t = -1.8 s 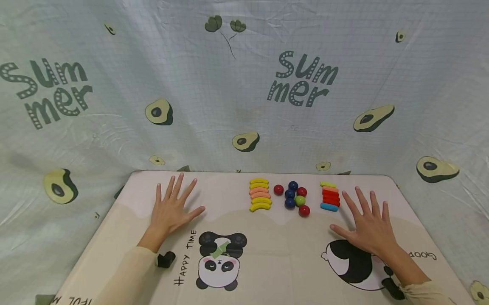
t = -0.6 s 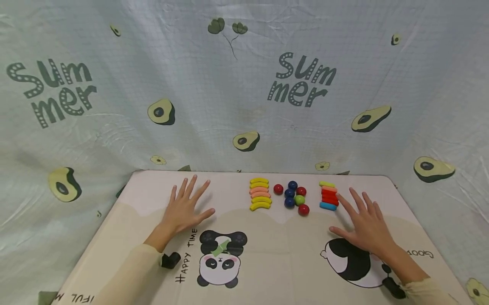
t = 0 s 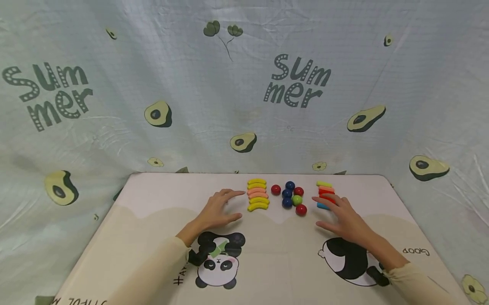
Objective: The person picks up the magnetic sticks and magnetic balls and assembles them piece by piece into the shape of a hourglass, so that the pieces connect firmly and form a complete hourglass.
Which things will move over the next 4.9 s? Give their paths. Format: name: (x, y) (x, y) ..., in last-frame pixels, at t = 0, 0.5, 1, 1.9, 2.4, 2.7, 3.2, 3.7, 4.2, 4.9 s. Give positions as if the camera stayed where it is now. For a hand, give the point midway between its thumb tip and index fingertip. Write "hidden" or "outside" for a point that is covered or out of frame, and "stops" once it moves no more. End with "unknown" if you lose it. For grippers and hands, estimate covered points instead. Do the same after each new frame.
yellow curved magnetic stick: (258, 206) (258, 206) (258, 206) (257, 209) (255, 212) (253, 215) (248, 217) (247, 219) (249, 222) (249, 223)
red magnetic ball: (301, 210) (301, 210) (301, 210) (303, 212) (301, 215) (295, 219) (278, 222) (265, 222) stops
left hand: (240, 204) (252, 205) (252, 207) (254, 209) (253, 212) (250, 215) (245, 216) (245, 219) (247, 222) (251, 222)
right hand: (312, 212) (300, 210) (297, 212) (299, 213) (298, 216) (292, 220) (275, 223) (262, 222) stops

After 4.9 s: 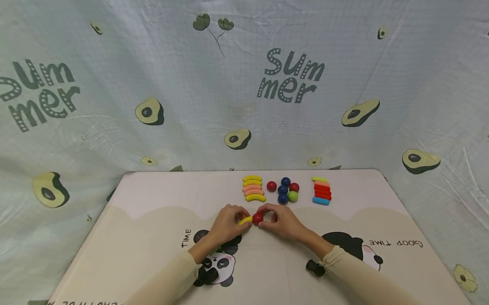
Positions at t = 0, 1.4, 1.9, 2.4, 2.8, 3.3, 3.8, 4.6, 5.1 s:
yellow curved magnetic stick: (244, 221) (222, 222) (223, 221) (223, 221) (223, 221) (223, 221) (224, 222) (227, 222) (228, 222)
red magnetic ball: (258, 219) (235, 218) (234, 217) (235, 217) (234, 217) (235, 217) (236, 217) (240, 215) (240, 216)
yellow curved magnetic stick: (256, 197) (255, 199) (259, 209) (260, 212) (260, 213) (258, 214) (261, 212) (266, 213) (258, 218)
left hand: (247, 220) (224, 221) stops
right hand: (255, 218) (255, 202) (260, 212) (258, 211) (251, 212) (252, 214) (254, 213) (259, 212) (250, 217)

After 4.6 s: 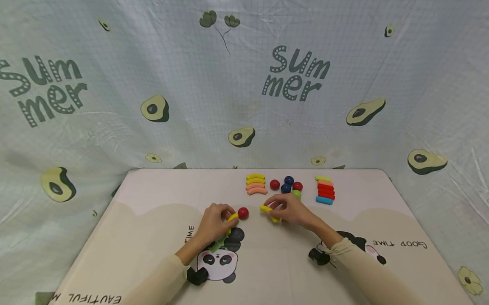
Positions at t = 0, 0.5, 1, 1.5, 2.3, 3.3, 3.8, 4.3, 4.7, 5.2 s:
yellow curved magnetic stick: (231, 219) (232, 219) (232, 220) (232, 221) (233, 220) (232, 239) stops
red magnetic ball: (243, 213) (243, 213) (243, 214) (244, 215) (244, 215) (233, 218) stops
yellow curved magnetic stick: (269, 211) (261, 216) (258, 216) (258, 218) (258, 217) (247, 212) stops
left hand: (234, 217) (234, 217) (234, 218) (234, 218) (244, 215) (234, 219) (235, 217) stops
right hand: (262, 210) (254, 214) (251, 215) (252, 216) (252, 217) (269, 207) (282, 200) (280, 200) stops

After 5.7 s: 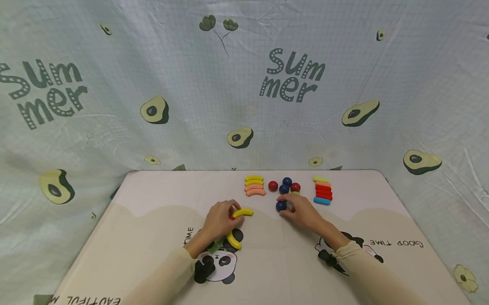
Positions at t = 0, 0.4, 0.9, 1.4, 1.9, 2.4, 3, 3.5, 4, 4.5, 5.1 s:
yellow curved magnetic stick: (242, 212) (243, 212) (242, 209) (242, 209) (241, 208) (241, 209) (242, 209) (237, 211) (235, 213) (232, 213) (229, 214)
dark blue magnetic ball: (281, 206) (281, 208) (281, 208) (272, 211) (259, 212) (257, 211) (257, 211) (252, 211) (249, 211) (246, 211) (242, 211)
right hand: (275, 207) (276, 208) (276, 209) (267, 212) (256, 212) (253, 211) (253, 211) (250, 211) (248, 209) (258, 195) (257, 194)

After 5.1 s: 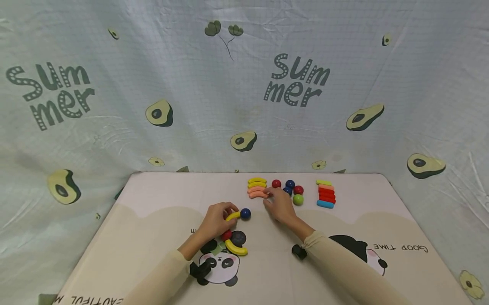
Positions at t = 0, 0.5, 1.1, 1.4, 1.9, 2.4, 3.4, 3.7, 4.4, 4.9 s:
pink curved magnetic stick: (259, 194) (262, 199) (266, 204) (266, 205) (266, 206) (269, 206) (264, 212) (261, 213) (259, 214) (254, 210)
right hand: (260, 196) (263, 203) (264, 205) (260, 204) (259, 206) (262, 207) (260, 213) (255, 214) stops

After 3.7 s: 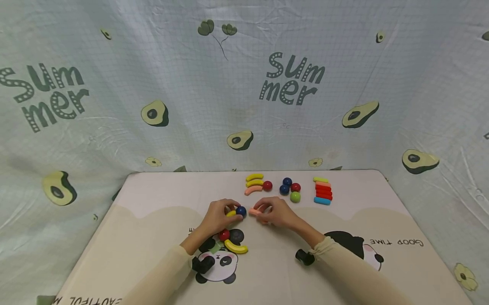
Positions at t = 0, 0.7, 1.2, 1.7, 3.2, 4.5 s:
yellow curved magnetic stick: (235, 248) (235, 248) (238, 246) (246, 243) stops
yellow curved magnetic stick: (230, 214) (229, 214) (226, 215) (224, 222) (223, 229) (220, 232)
dark blue magnetic ball: (241, 211) (241, 212) (236, 210) (231, 210) (230, 207) (226, 207)
pink curved magnetic stick: (258, 213) (255, 213) (251, 210) (244, 205) (243, 205) (239, 206)
left hand: (238, 212) (238, 212) (233, 211) (228, 211) (239, 206) (234, 208)
right hand: (252, 213) (250, 213) (251, 213) (252, 215) (276, 200) (290, 197)

